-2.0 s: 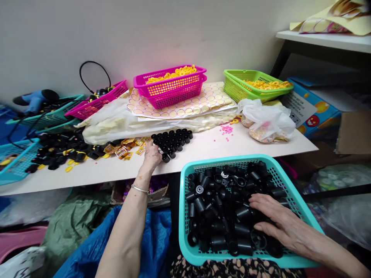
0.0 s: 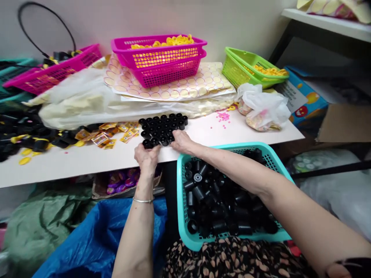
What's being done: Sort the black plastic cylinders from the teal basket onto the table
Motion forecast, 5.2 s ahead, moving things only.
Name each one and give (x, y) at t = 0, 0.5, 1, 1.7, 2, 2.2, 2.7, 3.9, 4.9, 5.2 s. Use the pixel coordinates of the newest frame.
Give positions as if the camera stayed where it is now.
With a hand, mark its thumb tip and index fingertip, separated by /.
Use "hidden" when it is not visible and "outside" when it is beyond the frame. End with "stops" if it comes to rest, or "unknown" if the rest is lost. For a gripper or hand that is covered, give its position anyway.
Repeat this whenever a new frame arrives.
black plastic cylinder: hidden hidden (242, 164) (253, 167) (251, 166) (248, 165) (240, 162) (143, 145) (147, 145) (147, 145)
left hand: (159, 146)/(150, 148) (191, 158)/(191, 155) (207, 166)/(211, 167) (229, 168)/(230, 165) (234, 161)/(229, 156) (233, 160)/(231, 156) (238, 163)/(232, 156) (149, 146)/(140, 146) (211, 178)/(210, 171) (218, 176)/(219, 171)
right hand: (172, 142)/(173, 140) (214, 173)/(207, 173) (241, 169)/(238, 163) (250, 174)/(244, 166) (245, 177)/(244, 168) (239, 176)/(238, 170) (235, 176)/(233, 171) (231, 162)/(233, 160) (234, 159)/(231, 156) (229, 165)/(226, 159)

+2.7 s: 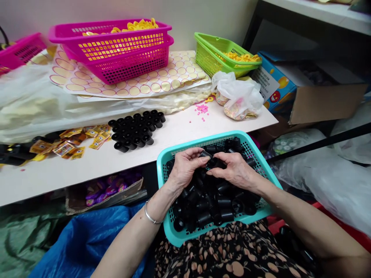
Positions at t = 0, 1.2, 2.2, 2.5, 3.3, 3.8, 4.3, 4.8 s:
black plastic cylinder: (209, 158) (112, 151) stops
black plastic cylinder: hidden hidden (205, 156) (199, 160) (196, 165) (188, 162) (135, 158) (133, 152)
left hand: (210, 159)/(206, 151) (122, 151)/(111, 152) (187, 177)/(187, 169) (195, 174)/(197, 168) (192, 176)/(197, 175) (191, 163)/(188, 159) (143, 156)/(136, 151) (179, 166)/(181, 166)
right hand: (210, 172)/(209, 166) (210, 157)/(212, 154) (209, 154)/(207, 151) (203, 161)/(201, 155) (201, 168)/(198, 159) (191, 169)/(191, 163) (222, 146)/(224, 146) (223, 152)/(221, 149)

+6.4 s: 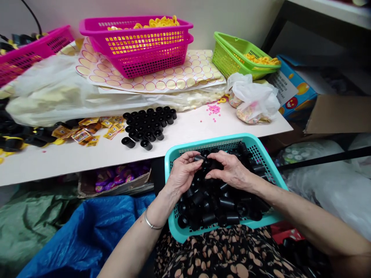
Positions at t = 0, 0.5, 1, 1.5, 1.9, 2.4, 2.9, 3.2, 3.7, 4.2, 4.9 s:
black plastic cylinder: (198, 159) (209, 163) (123, 158) (120, 144) (120, 145) (120, 145) (120, 145) (120, 145) (120, 145) (120, 145) (116, 146)
black plastic cylinder: hidden hidden hidden (228, 153) (228, 152) (232, 153) (221, 158) (218, 160) (216, 163) (135, 152) (138, 148)
left hand: (204, 162)/(199, 154) (214, 167)/(213, 158) (134, 152)/(117, 149) (125, 147)/(111, 141) (206, 155)/(210, 157) (220, 160)/(221, 159) (221, 168)/(220, 159) (222, 168)/(222, 161) (215, 171)/(220, 160) (144, 149)/(133, 146) (152, 152)/(107, 143)
right hand: (206, 177)/(206, 163) (205, 176)/(205, 157) (235, 148)/(241, 148) (227, 157)/(222, 150) (228, 156)/(223, 150) (229, 159)/(227, 150) (224, 163)/(217, 155) (224, 164)/(218, 160) (218, 173)/(217, 147) (240, 162)/(241, 157) (177, 144)/(177, 127)

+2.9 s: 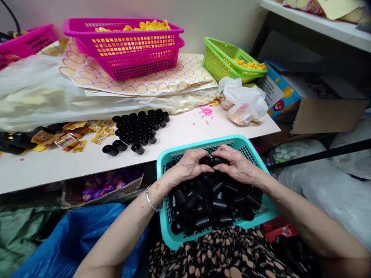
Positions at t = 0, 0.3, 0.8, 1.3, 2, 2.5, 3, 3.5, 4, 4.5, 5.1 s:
black plastic cylinder: (213, 161) (211, 163) (209, 167) (126, 157) (129, 153) hidden hidden hidden hidden hidden hidden
left hand: (214, 171)/(213, 162) (214, 171)/(214, 164) (208, 175)/(212, 163) (135, 153)/(123, 151) (144, 156)/(95, 148) (141, 144)/(97, 132) (142, 150)/(106, 134) (153, 142)/(115, 129) (198, 166)/(205, 169) (201, 163)/(208, 159) (211, 167)/(210, 161)
right hand: (217, 166)/(210, 158) (217, 167)/(211, 163) (211, 176)/(209, 150) (233, 164)/(233, 159) (170, 148)/(169, 131) (146, 134)/(154, 116) (162, 137)/(167, 120) (233, 155)/(233, 155) (225, 163)/(222, 162) (223, 162)/(218, 152) (228, 156)/(224, 148)

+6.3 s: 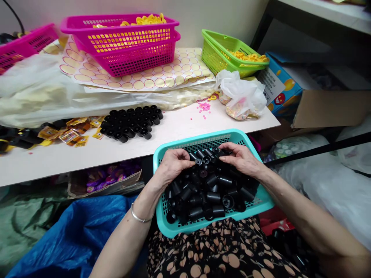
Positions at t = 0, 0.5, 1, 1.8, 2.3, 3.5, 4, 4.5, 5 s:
black plastic cylinder: (192, 158) (200, 165) (208, 173) (159, 147) (130, 141) hidden hidden hidden hidden
black plastic cylinder: (224, 153) (227, 157) (225, 168) hidden hidden hidden hidden hidden hidden
black plastic cylinder: hidden hidden hidden hidden hidden (193, 174) (169, 162) (145, 151) (127, 142)
left hand: (196, 164)/(190, 164) (208, 184)/(209, 183) (213, 182)/(216, 178) (167, 152)/(159, 142) (143, 140)/(134, 143) (192, 152)/(200, 165) (175, 156)/(168, 154) unknown
right hand: (221, 159)/(218, 150) (224, 163)/(221, 154) (227, 176)/(222, 165) (221, 167)/(216, 158) (224, 184)/(218, 177) (201, 179)/(191, 173) (207, 177)/(204, 166) (227, 206)/(219, 200) (217, 173)/(218, 166)

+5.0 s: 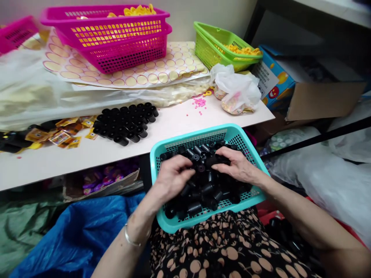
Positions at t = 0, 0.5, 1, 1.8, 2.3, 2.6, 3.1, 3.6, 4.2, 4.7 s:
black plastic cylinder: (219, 161) (238, 163) (235, 161) (222, 167) (228, 163) (227, 163) (225, 164) (221, 163) (216, 168) (205, 164)
black plastic cylinder: hidden hidden (204, 176) (201, 167) (186, 166) (185, 166) (185, 167) (199, 171) (199, 173) (188, 167)
left hand: (191, 170)/(190, 167) (200, 188)/(211, 179) (214, 185)/(212, 174) (212, 176)/(208, 164) (191, 177)/(190, 162) (187, 178)/(190, 161) (196, 174)/(193, 167) (212, 176)/(212, 167) (204, 179)/(210, 169) (204, 172)/(202, 162)
right hand: (214, 167)/(214, 160) (236, 169)/(239, 162) (240, 163)/(232, 152) (222, 174)/(220, 164) (229, 169)/(222, 158) (229, 178)/(221, 173) (218, 173)/(219, 164) (215, 174)/(219, 160) (209, 179)/(209, 167) (204, 170)/(199, 161)

